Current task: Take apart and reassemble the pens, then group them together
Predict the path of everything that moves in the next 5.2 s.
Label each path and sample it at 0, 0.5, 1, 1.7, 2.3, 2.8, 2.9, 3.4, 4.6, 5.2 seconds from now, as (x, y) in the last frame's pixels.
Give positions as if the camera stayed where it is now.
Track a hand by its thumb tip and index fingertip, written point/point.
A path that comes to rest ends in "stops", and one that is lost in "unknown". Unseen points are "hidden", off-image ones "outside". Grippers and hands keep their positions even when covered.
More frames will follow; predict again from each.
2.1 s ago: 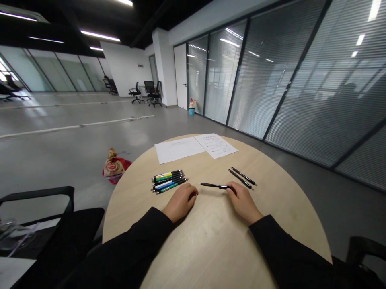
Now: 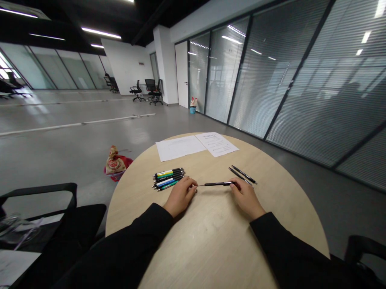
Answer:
thin pen refill: (200, 185) (195, 180) (199, 183) (208, 188) (211, 187) stops
left hand: (195, 187)/(197, 189) (190, 182)/(192, 183) (193, 185)/(196, 186) (197, 188)/(198, 187) (189, 188)/(193, 189) (194, 190)/(196, 191) (194, 190)/(197, 191) (193, 190)/(196, 186) (187, 180)/(191, 190) (188, 179)/(195, 182)
right hand: (232, 185)/(227, 183) (232, 185)/(229, 185) (229, 189)/(227, 192) (223, 190)/(222, 194) (225, 192)/(225, 196) (225, 193)/(225, 197) (225, 193)/(225, 197) (225, 193)/(225, 197) (223, 188)/(227, 196) (224, 187)/(226, 193)

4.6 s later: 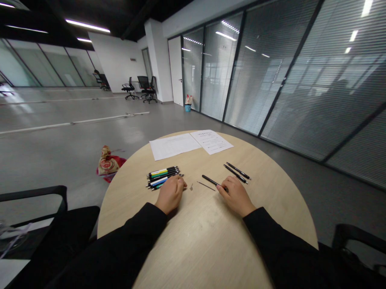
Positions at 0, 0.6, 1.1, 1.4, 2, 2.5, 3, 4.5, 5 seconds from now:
black pen barrel: (213, 181) (213, 181) (213, 181) (215, 182) (219, 175) (222, 170) (218, 176) (211, 183) (211, 183)
thin pen refill: (206, 186) (206, 186) (206, 186) (206, 186) (209, 189) (196, 175) (192, 172) (195, 181) hidden
left hand: (181, 179)/(186, 188) (183, 178)/(190, 181) (189, 187)/(193, 175) (197, 188)/(201, 179) (203, 186)/(201, 188) (189, 178)/(191, 181) (184, 176)/(185, 177) (192, 182)/(194, 182) (187, 181)/(192, 178)
right hand: (218, 185)/(222, 193) (219, 185)/(221, 191) (222, 187)/(219, 186) (223, 187)/(221, 187) (228, 183)/(226, 182) (229, 178)/(227, 177) (227, 182)/(224, 181) (223, 186)/(218, 185) (223, 185)/(218, 184)

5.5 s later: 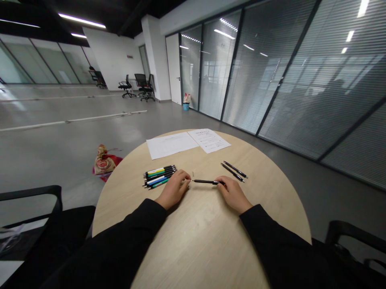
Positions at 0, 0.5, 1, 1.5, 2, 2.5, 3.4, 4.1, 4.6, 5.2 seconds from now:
black pen barrel: (208, 182) (209, 181) (208, 170) (208, 168) (209, 169) (211, 172) (212, 179) stops
left hand: (190, 180)/(190, 183) (194, 178)/(194, 181) (188, 177)/(191, 178) (196, 177)/(200, 176) (200, 178)/(199, 183) (197, 178)/(197, 180) (194, 178)/(194, 181) (196, 180)/(197, 183) (197, 175)/(196, 177) (188, 167)/(188, 174)
right hand: (219, 184)/(214, 184) (220, 185)/(215, 184) (215, 177)/(211, 176) (214, 175)/(211, 176) (215, 176)/(213, 178) (219, 177)/(216, 178) (222, 181)/(219, 181) (221, 181)/(218, 181) stops

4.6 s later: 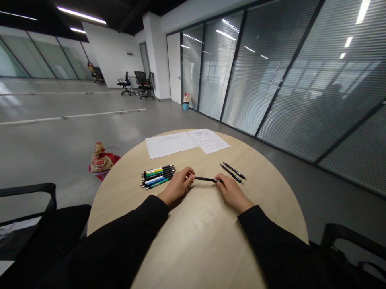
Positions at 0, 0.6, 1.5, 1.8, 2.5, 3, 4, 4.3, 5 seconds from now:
black pen barrel: (209, 179) (208, 180) (201, 182) (204, 178) stops
left hand: (195, 176)/(195, 177) (187, 167)/(187, 175) (191, 168)/(188, 174) (194, 176)/(192, 172) (192, 171)/(187, 182) (193, 172)/(188, 181) (193, 172)/(187, 184) (195, 179)/(192, 178) (194, 177)/(192, 180)

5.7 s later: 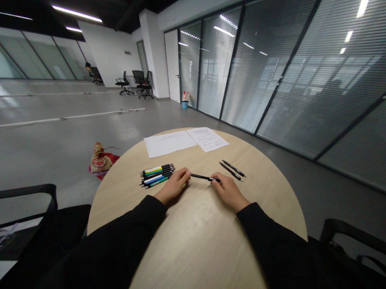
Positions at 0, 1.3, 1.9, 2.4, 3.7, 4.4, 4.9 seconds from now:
black pen barrel: (203, 177) (197, 177) (198, 177) (196, 176) (195, 177) (212, 177) (230, 171)
small silver pen tip: hidden (195, 162) (196, 163) (193, 162) (189, 164) (202, 169) hidden
left hand: (194, 172)/(189, 182) (201, 179)/(198, 183) (201, 180)/(198, 184) (200, 178)/(196, 182) (200, 177)/(195, 183) (202, 180)/(199, 186) (202, 182)/(198, 186)
right hand: (213, 182)/(210, 181) (200, 201)/(195, 197) (199, 200)/(196, 198) (200, 201)/(194, 198) (201, 195)/(195, 187) (218, 183)/(218, 184) (234, 176)/(234, 177)

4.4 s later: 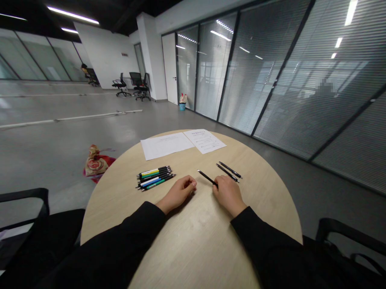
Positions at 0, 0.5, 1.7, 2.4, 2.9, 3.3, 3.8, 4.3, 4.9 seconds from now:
black pen barrel: (209, 179) (227, 173) stops
colored pen with black grip: hidden hidden hidden hidden hidden (172, 176) (172, 177) (172, 176) (195, 185)
left hand: (199, 183)/(196, 188) (199, 184)/(196, 189) (196, 184)/(194, 189) (170, 178)/(173, 177) (170, 175)/(172, 175) (165, 174)/(168, 172) (165, 175)/(170, 173) (167, 174)/(172, 173) (192, 184)/(196, 182)
right hand: (215, 185)/(215, 186) (231, 178)/(231, 179) (232, 175)/(230, 173) (212, 187)/(212, 189) (212, 187)/(212, 189) (212, 187)/(212, 189) (212, 187)/(211, 190) (212, 187)/(211, 189) (212, 182)/(208, 175)

